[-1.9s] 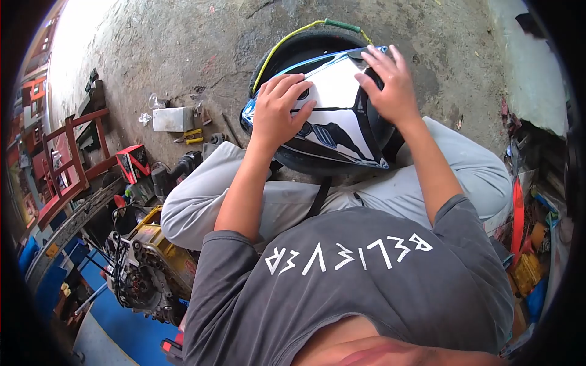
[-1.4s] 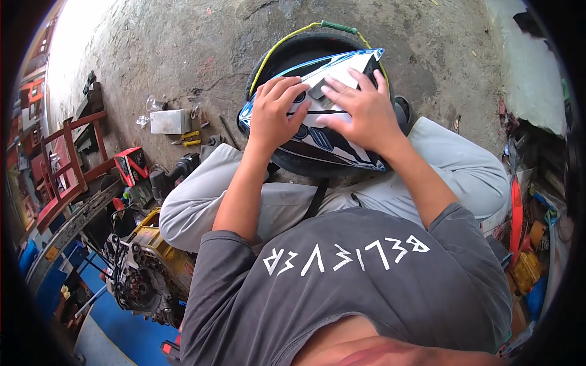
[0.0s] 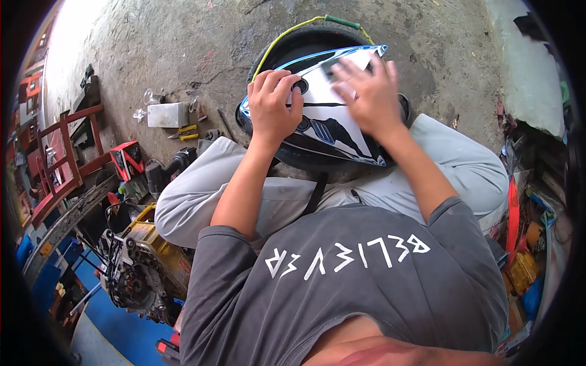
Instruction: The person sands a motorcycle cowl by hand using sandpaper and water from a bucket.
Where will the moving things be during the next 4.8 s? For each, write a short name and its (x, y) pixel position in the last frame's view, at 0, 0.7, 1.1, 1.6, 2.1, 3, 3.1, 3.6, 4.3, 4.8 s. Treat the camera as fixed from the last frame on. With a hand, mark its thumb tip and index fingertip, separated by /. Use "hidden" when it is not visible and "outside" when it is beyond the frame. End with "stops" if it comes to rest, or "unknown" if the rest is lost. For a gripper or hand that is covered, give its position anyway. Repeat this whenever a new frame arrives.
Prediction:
small dark piece of sandpaper: (332, 69) (338, 64) (330, 70) (327, 77) (362, 54) (350, 60) (321, 88) (331, 88) (348, 85) (369, 84)
right hand: (330, 89)/(338, 69) (332, 88)/(340, 63) (327, 95)/(333, 69) (330, 93)/(335, 76) (359, 70)/(363, 59) (346, 83)/(353, 65) (321, 121)/(324, 97) (336, 105)/(340, 85) (345, 101)/(352, 88) (355, 88)/(362, 80)

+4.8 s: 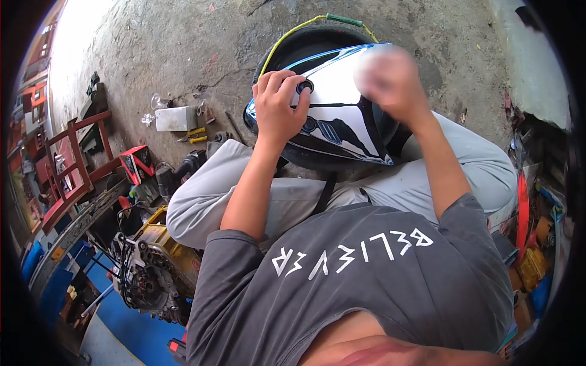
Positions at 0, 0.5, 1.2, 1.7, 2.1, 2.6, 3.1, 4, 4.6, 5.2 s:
white, blue and black motorcycle cowl: (328, 104) (329, 105) (328, 105) (329, 106) (332, 107) (326, 85) (327, 86) (338, 82) (336, 92) (334, 102)
small dark piece of sandpaper: (374, 82) (374, 84) (374, 73) (373, 74) (377, 64) (411, 63) (360, 78) stops
left hand: (305, 92)/(302, 81) (306, 91)/(302, 81) (308, 93)/(304, 78) (328, 128)/(315, 71) (326, 127)/(300, 67) (313, 103)/(269, 58) (317, 97)/(288, 63) (324, 108)/(300, 76) (304, 107)/(284, 71) (319, 110)/(292, 63)
right hand: (360, 87)/(367, 78) (355, 87)/(365, 84) (362, 80)/(371, 71) (360, 74)/(371, 65) (366, 71)/(375, 64) (393, 50)/(394, 53) (351, 89)/(359, 62) (352, 83)/(351, 64) (353, 85)/(353, 65) (349, 89)/(350, 69)

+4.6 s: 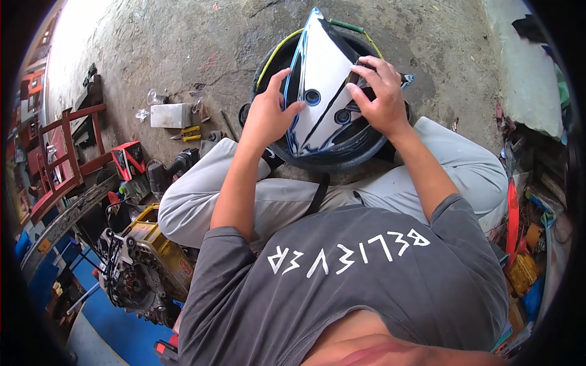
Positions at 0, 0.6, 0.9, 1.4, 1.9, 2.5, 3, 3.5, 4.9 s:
small dark piece of sandpaper: (359, 78) (358, 77) (355, 92) (362, 80) (363, 76) (360, 77) (359, 72) (361, 71) (356, 71)
left hand: (303, 107)/(286, 71) (318, 110)/(295, 63) (330, 116)/(325, 82) (331, 116)/(325, 80) (337, 127)/(331, 82) (337, 125)/(330, 80) unknown
right hand: (352, 87)/(354, 68) (349, 91)/(350, 72) (343, 97)/(346, 83) (349, 86)/(359, 71) (356, 86)/(359, 74) (349, 85)/(361, 58) (343, 83)/(362, 65) (343, 83)/(363, 61) (341, 84)/(352, 60)

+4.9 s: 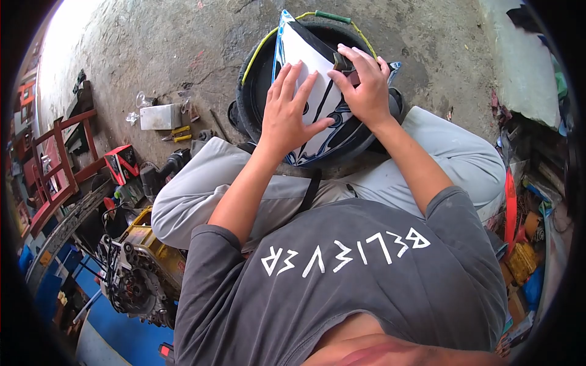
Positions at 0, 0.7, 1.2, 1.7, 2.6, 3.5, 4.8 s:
small dark piece of sandpaper: (344, 63) (347, 61) (351, 65) (354, 67) (339, 74) (346, 64) (335, 69)
right hand: (328, 77)/(340, 52) (331, 72)/(345, 50) (331, 72)/(352, 52) (329, 69)/(357, 57) (329, 86)/(338, 76) (353, 70)/(351, 46) (344, 72)/(341, 64)

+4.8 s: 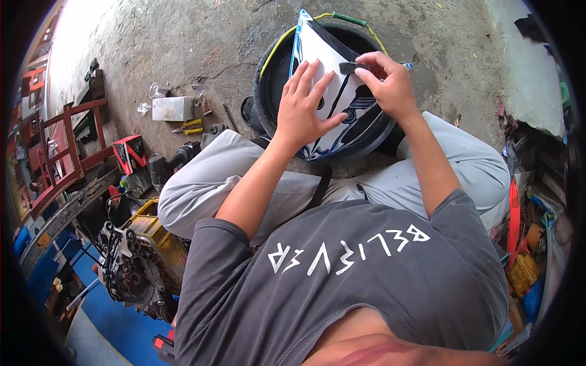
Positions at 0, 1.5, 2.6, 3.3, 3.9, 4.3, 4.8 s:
small dark piece of sandpaper: (351, 68) (353, 74) (357, 69) (360, 64) (355, 68) (363, 62) (358, 66)
right hand: (360, 70)/(357, 63) (356, 73)/(356, 61) (349, 76)/(363, 43) (354, 71)/(360, 48) (353, 73)/(353, 47) (357, 69)/(359, 44) (351, 76)/(351, 51)

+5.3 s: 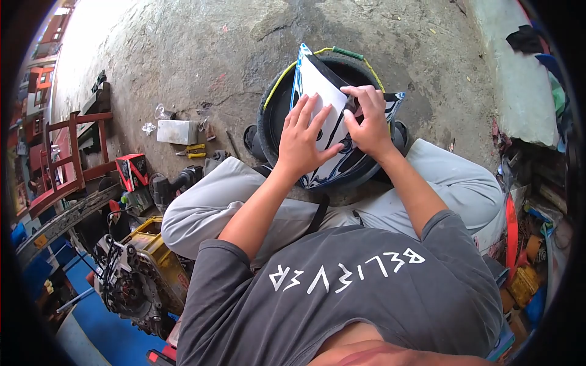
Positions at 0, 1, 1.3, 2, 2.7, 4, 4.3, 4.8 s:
small dark piece of sandpaper: (351, 103) (354, 100) (352, 101) (355, 102) (356, 101) (356, 106) (350, 108) (345, 118)
right hand: (349, 111)/(345, 89) (351, 107)/(352, 82) (351, 108)/(352, 83) (351, 109)/(357, 87) (352, 108)/(358, 89) (350, 103)/(362, 106) (348, 104)/(361, 113) (345, 108)/(359, 116)

